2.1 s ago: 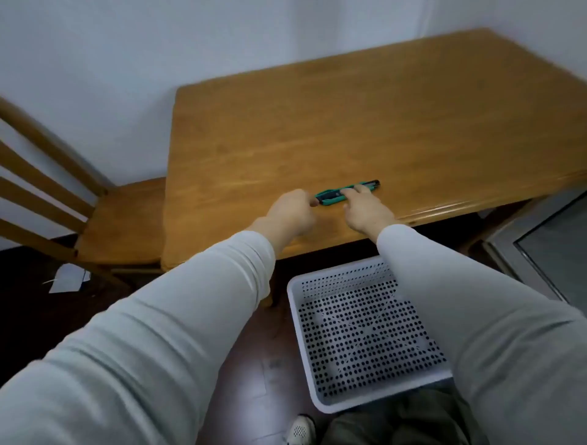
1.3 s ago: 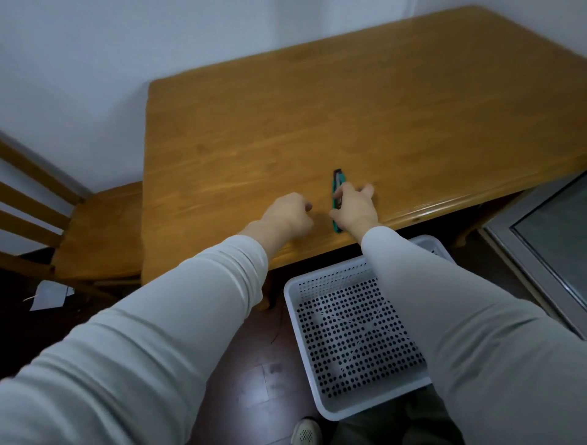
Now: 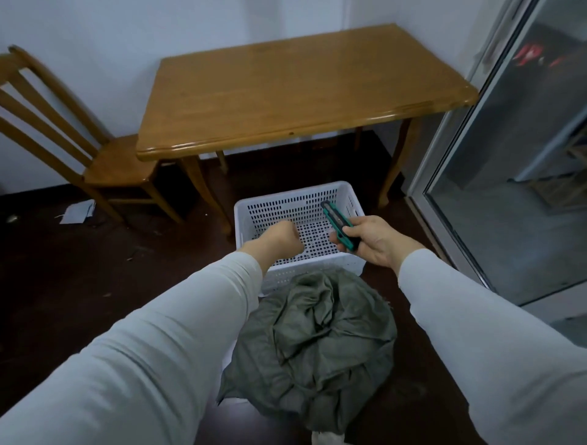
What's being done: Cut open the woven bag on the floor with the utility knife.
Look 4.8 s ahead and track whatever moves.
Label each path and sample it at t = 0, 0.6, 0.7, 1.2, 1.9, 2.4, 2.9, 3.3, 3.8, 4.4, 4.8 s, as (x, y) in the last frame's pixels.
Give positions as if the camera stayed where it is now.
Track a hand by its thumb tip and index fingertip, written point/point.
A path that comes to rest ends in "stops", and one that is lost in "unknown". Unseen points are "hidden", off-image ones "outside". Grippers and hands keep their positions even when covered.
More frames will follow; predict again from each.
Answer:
green and black utility knife: (339, 226) (356, 292) (363, 296) (342, 311) (356, 293) (334, 300) (338, 308) (327, 320) (334, 322) (330, 318) (327, 314)
gray-green woven bag: (314, 347) (314, 347) (314, 347) (320, 325) (324, 325) (313, 328) (315, 329) (308, 332) (308, 335) (310, 327) (309, 329)
left hand: (294, 249)/(292, 242) (309, 311)/(307, 314) (313, 318)/(308, 314) (333, 329)/(311, 301) (315, 318)/(310, 315) (323, 353)/(332, 339) (297, 333)/(294, 307) (294, 342)/(293, 318) (299, 335)/(309, 315) (304, 316)/(296, 308) (310, 322)/(308, 309)
right hand: (342, 229)/(334, 225) (355, 307)/(353, 297) (353, 310)/(358, 303) (332, 329)/(346, 323) (351, 303)/(359, 299) (316, 310)/(318, 302) (332, 321)/(332, 311) (318, 332)/(318, 321) (322, 325)/(326, 326) (329, 324)/(326, 318) (328, 316)/(327, 316)

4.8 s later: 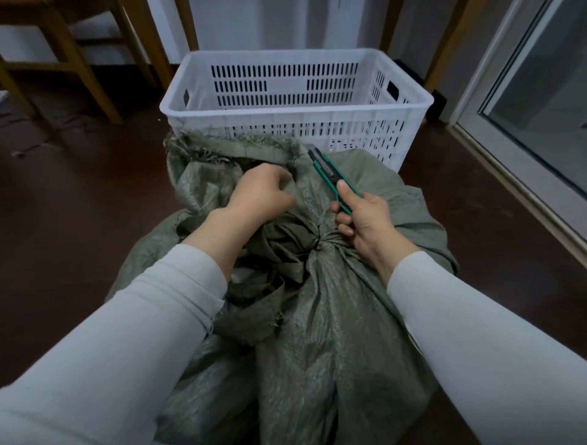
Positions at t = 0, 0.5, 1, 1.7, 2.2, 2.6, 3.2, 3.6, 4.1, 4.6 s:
green and black utility knife: (334, 182) (339, 177) (361, 154) (388, 153) (390, 158) (387, 159) (390, 166) (393, 170) (377, 181) (379, 189)
gray-green woven bag: (289, 298) (292, 299) (307, 288) (313, 291) (308, 295) (308, 296) (318, 298) (313, 300) (307, 300) (305, 298)
thin black tie (rope): (316, 243) (316, 243) (341, 196) (344, 187) (343, 194) (341, 197) (356, 206) (354, 209) (343, 214) (343, 212)
left hand: (291, 191)/(290, 170) (298, 258)/(302, 225) (325, 215)/(318, 189) (347, 194)/(333, 181) (336, 203)/(335, 198) (334, 198)/(338, 200) (345, 205)/(340, 189) (315, 211)/(334, 201) (330, 215)/(331, 216) (329, 214)/(328, 210)
right hand: (336, 184)/(333, 189) (320, 215)/(333, 203) (339, 216)/(351, 195) (338, 209)/(362, 192) (337, 192)/(348, 191) (340, 187)/(363, 189) (351, 219)/(369, 203) (356, 225)/(378, 209) (336, 226)/(361, 212) (336, 214)/(358, 212)

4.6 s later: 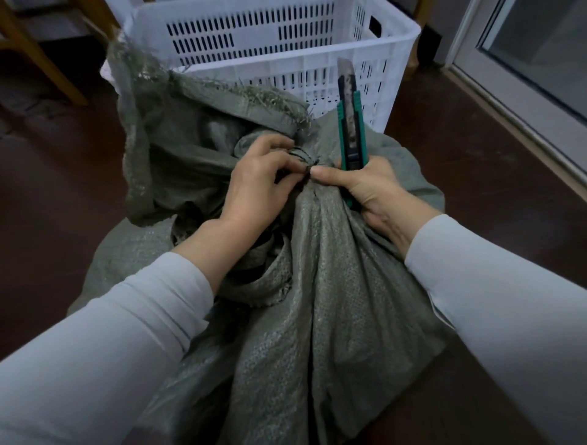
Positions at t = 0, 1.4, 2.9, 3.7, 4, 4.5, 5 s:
green and black utility knife: (352, 138) (386, 202) (347, 217) (360, 214) (405, 222) (327, 166) (356, 157)
gray-green woven bag: (280, 271) (283, 275) (286, 285) (285, 282) (285, 279) (289, 279) (301, 275)
thin black tie (rope): (310, 169) (325, 190) (326, 205) (321, 198) hidden hidden hidden
left hand: (299, 174)/(298, 170) (328, 196)/(312, 190) (317, 203)/(315, 195) (312, 196)/(310, 188) (310, 193)/(309, 186) (303, 172)/(294, 159) (278, 206)/(301, 162)
right hand: (306, 174)/(330, 169) (366, 186)/(370, 205) (359, 211)/(342, 203) (357, 210)/(334, 190) (382, 226)/(389, 228) (307, 220)/(337, 193) (339, 189)/(346, 178)

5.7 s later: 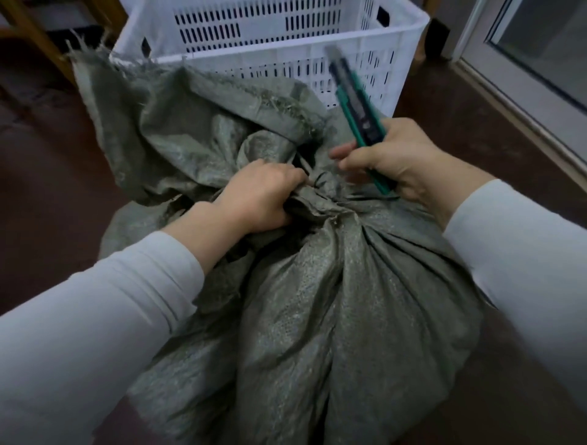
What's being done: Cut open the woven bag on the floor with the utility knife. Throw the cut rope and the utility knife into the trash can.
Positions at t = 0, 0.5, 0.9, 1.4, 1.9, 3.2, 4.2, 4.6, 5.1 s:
green and black utility knife: (362, 123) (356, 148) (361, 88) (342, 140) (415, 5) (398, 150) (413, 35) outside outside
gray-green woven bag: (303, 271) (296, 262) (296, 258) (295, 259) (302, 247) (309, 255) (355, 201) stops
thin black tie (rope): hidden hidden hidden hidden hidden (309, 165) outside outside outside
left hand: (303, 207)/(306, 182) (295, 190)/(296, 178) (290, 183)/(296, 170) (299, 212)/(271, 111) (248, 54)/outside (328, 180)/(301, 197) (344, 38)/(341, 35) outside outside
right hand: (340, 171)/(343, 150) (328, 181)/(343, 165) (327, 142)/(336, 125) (309, 189)/(326, 176) (340, 38)/(376, 35) (368, 174)/(383, 166) (400, 79)/(395, 45) outside outside

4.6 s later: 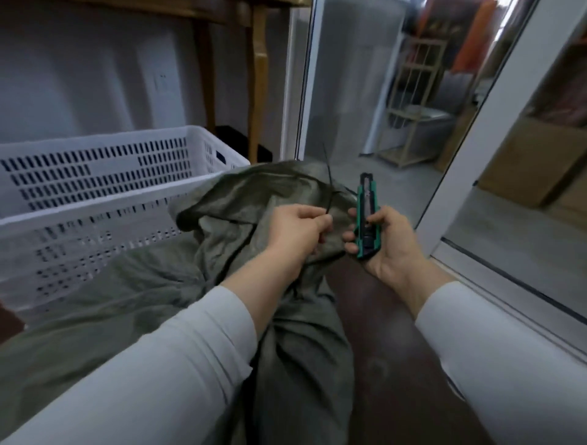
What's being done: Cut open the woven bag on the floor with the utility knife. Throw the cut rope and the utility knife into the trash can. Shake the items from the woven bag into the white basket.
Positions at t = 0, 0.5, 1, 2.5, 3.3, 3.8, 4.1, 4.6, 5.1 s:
green and black utility knife: (368, 217) (544, 382) outside outside hidden hidden hidden hidden hidden
gray-green woven bag: (220, 312) (220, 312) (220, 312) (220, 312) (180, 352) (126, 386) (148, 386) (181, 384) (227, 230)
thin black tie (rope): (331, 190) (520, 325) outside hidden hidden hidden hidden hidden hidden
left hand: (331, 216)/(331, 213) (512, 348)/(518, 344) outside (535, 299)/(529, 297) (245, 301)/(191, 213) (168, 308)/(175, 265) (138, 316)/(130, 289) (143, 305)/(133, 300) (132, 80)/(120, 99)
right hand: (360, 224)/(348, 216) (519, 391)/(511, 377) outside outside/(575, 295) (213, 276)/(269, 240) (164, 310)/(162, 302) (274, 264)/(266, 246) (297, 250)/(293, 249) (367, 48)/(360, 54)

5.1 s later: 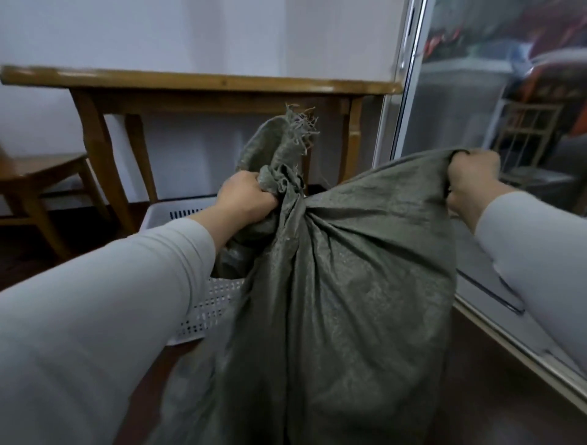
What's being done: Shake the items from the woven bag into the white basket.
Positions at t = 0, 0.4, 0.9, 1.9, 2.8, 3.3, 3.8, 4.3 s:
gray-green woven bag: (330, 303) (324, 315) (326, 331) (298, 272) outside outside (274, 1) (232, 53)
left hand: (278, 192)/(269, 201) (273, 260)/(259, 169) (254, 281)/(253, 283) (224, 265)/(222, 269) outside outside (219, 66)/(234, 74) (191, 119)/(186, 116)
right hand: (452, 160)/(446, 160) (293, 200)/(288, 199) (383, 230)/(374, 227) (368, 269)/(384, 270) outside outside outside/(333, 2) (284, 35)/(292, 36)

